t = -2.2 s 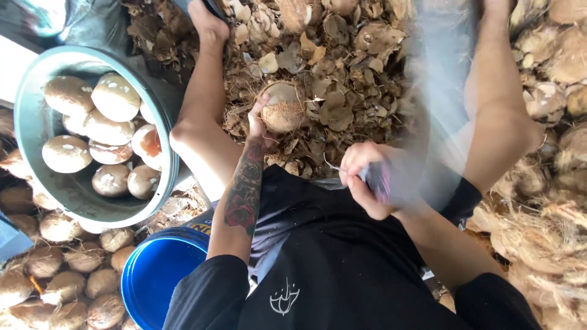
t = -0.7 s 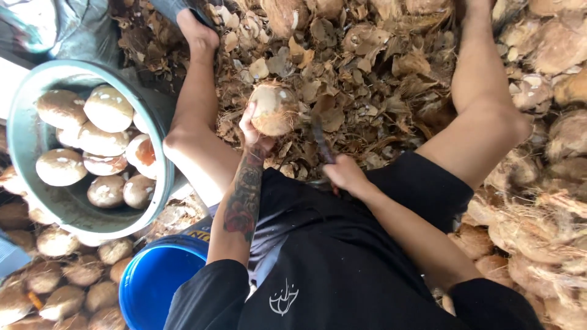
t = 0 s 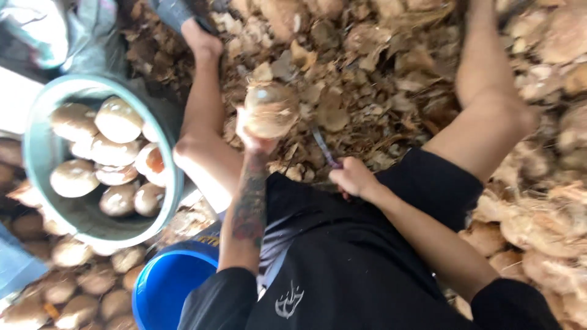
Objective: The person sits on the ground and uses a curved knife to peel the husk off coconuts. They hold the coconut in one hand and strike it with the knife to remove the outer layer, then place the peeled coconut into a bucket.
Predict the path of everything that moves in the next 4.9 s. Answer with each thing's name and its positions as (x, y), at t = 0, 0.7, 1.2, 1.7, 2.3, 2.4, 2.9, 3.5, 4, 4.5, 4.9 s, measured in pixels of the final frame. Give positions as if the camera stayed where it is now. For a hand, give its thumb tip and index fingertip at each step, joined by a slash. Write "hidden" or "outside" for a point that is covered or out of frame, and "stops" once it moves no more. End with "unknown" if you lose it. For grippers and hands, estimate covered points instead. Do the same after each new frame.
partly shelled coconut: (271, 110) (280, 122) (272, 117) (274, 118) (278, 120) (276, 121) (271, 120) (281, 114) (281, 112) (281, 117) (285, 119)
curved knife: (322, 145) (320, 132) (330, 142) (312, 144) (314, 142) (318, 143) (311, 144) (316, 145) (305, 141) (348, 144) (323, 143)
left hand: (244, 94)/(266, 82) (247, 105)/(273, 94) (241, 94)/(264, 90) (248, 103)/(272, 103) (250, 100)/(274, 98) (252, 101)/(275, 98) (252, 96)/(275, 92) (250, 103)/(275, 97) (255, 104)/(277, 97) (257, 105)/(278, 91) (264, 105)/(280, 98)
right hand: (328, 181)/(335, 186) (330, 176)/(337, 178) (331, 177)/(337, 182) (331, 176)/(337, 186) (332, 184)/(341, 186) (330, 186)/(338, 194) (332, 176)/(341, 179) (326, 178)/(329, 178) (309, 188)/(314, 187) (327, 220)/(335, 215) (328, 178)/(334, 181)

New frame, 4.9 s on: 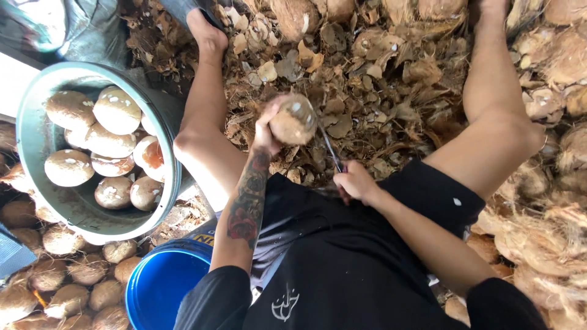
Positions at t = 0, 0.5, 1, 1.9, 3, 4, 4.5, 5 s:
partly shelled coconut: (293, 119) (289, 125) (282, 123) (285, 116) (285, 117) (280, 108) (288, 117) (282, 116)
curved knife: (330, 147) (510, 212) (339, 135) (455, 189) (338, 129) (316, 153) (328, 147) (418, 144)
left hand: (273, 104)/(289, 97) (259, 103)/(288, 99) (259, 97)/(281, 93) (266, 98)/(283, 101) (263, 98)/(281, 94) (252, 97)/(271, 89) (275, 90)/(289, 97) (255, 98)/(284, 98)
right hand: (333, 182)/(339, 187) (363, 219)/(370, 218) (341, 174)/(348, 180) (340, 184)/(350, 191) (341, 172)/(342, 178) (320, 201)/(325, 203) (338, 174)/(340, 181) (349, 189)/(365, 206)

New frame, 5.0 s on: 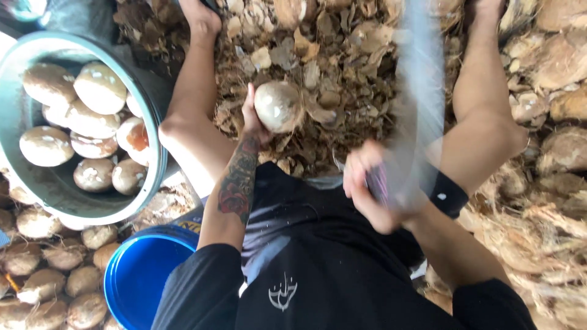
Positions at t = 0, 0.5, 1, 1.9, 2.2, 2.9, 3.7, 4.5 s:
curved knife: (415, 133) (316, 136) (389, 231) (306, 138) (301, 139) (382, 203) (460, 189) (455, 148)
left hand: (251, 86)/(281, 89) (252, 85)/(284, 86) (263, 85)/(280, 92) (257, 83)/(272, 95) (259, 83)/(278, 85) (266, 86)/(279, 91) (259, 88)/(281, 94) (256, 85)/(280, 84)
right hand: (344, 177)/(358, 195) (332, 180)/(336, 181) (310, 170)/(315, 174) (320, 170)/(323, 173) (322, 174)/(326, 174) (322, 178)/(325, 171) (338, 179)/(348, 184) (344, 174)/(355, 176)

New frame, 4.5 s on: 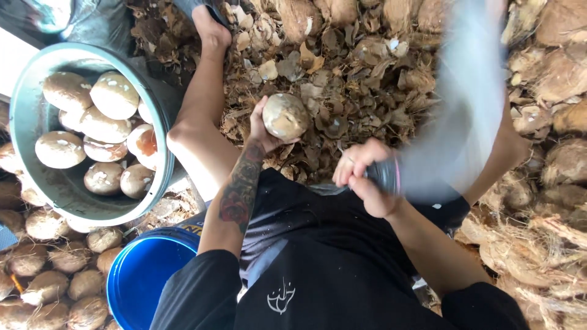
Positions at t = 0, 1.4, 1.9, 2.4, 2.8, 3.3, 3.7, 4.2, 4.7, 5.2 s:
partly shelled coconut: (285, 116) (286, 110) (286, 109) (283, 119) (263, 95) (139, 121) (90, 273) (94, 328) outside outside
curved knife: (454, 147) (375, 107) (324, 127) (335, 136) (353, 122) (257, 143) (183, 257) (188, 271) (194, 269) (197, 265)
left hand: (260, 89)/(284, 89) (266, 91)/(291, 93) (260, 87)/(284, 87) (267, 87)/(289, 89) (220, 86)/(256, 64) (92, 149)/(116, 107) (70, 294)/(57, 280) (102, 328)/outside outside outside
right hand: (345, 173)/(356, 175) (326, 172)/(330, 176) (334, 178)/(340, 180) (335, 173)/(341, 179) (339, 170)/(344, 176) (276, 192)/(286, 198) (226, 310)/(231, 300) (223, 271)/(237, 270) (232, 268)/(241, 265) (234, 265)/(244, 264)

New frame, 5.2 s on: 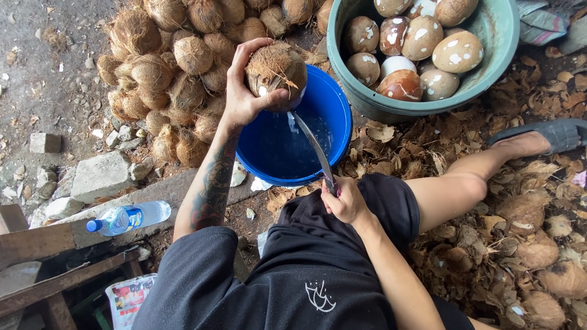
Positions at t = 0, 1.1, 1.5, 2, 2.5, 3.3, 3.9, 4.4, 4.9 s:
partly shelled coconut: (276, 75) (281, 74) (284, 72) (285, 74) (283, 82) (509, 157) (462, 213) (461, 214) (450, 214)
curved knife: (319, 154) (323, 153) (323, 154) (322, 155) (344, 145) (522, 290) outside (485, 275) (433, 249)
left hand: (285, 93)/(271, 43) (291, 92)/(276, 40) (297, 98)/(281, 36) (300, 109)/(288, 43) (296, 104)/(291, 62) (518, 113)/(538, 146) (491, 197)/(472, 209) (479, 202)/(476, 208) (479, 202)/(470, 212)
right hand: (323, 191)/(325, 201) (324, 188)/(330, 202) (324, 192)/(329, 204) (324, 198)/(328, 205) (334, 184)/(335, 187) (459, 268)/(462, 280) (455, 289)/(457, 291) (437, 275)/(443, 281) (405, 268)/(403, 269)

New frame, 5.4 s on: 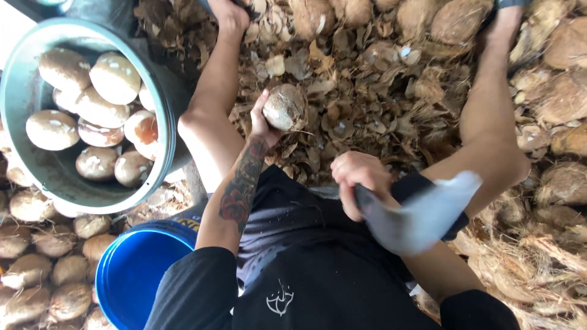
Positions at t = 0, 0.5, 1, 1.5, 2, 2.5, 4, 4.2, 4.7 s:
curved knife: (408, 225) (326, 130) (316, 136) (335, 133) (408, 212) (361, 131) (307, 145) (316, 144) (331, 143)
left hand: (266, 89)/(286, 91) (265, 92)/(286, 87) (267, 92)/(286, 96) (271, 92)/(289, 86) (273, 91)/(287, 92) (269, 91)/(286, 90) (253, 85)/(277, 78) (256, 84)/(282, 84) (290, 101)/(293, 91)
right hand: (329, 167)/(336, 175) (313, 181)/(319, 179) (328, 171)/(330, 173) (320, 171)/(322, 168) (333, 173)/(345, 180) (322, 187)/(333, 191) (302, 192)/(309, 190) (319, 196)/(323, 195) (329, 180)/(331, 182)

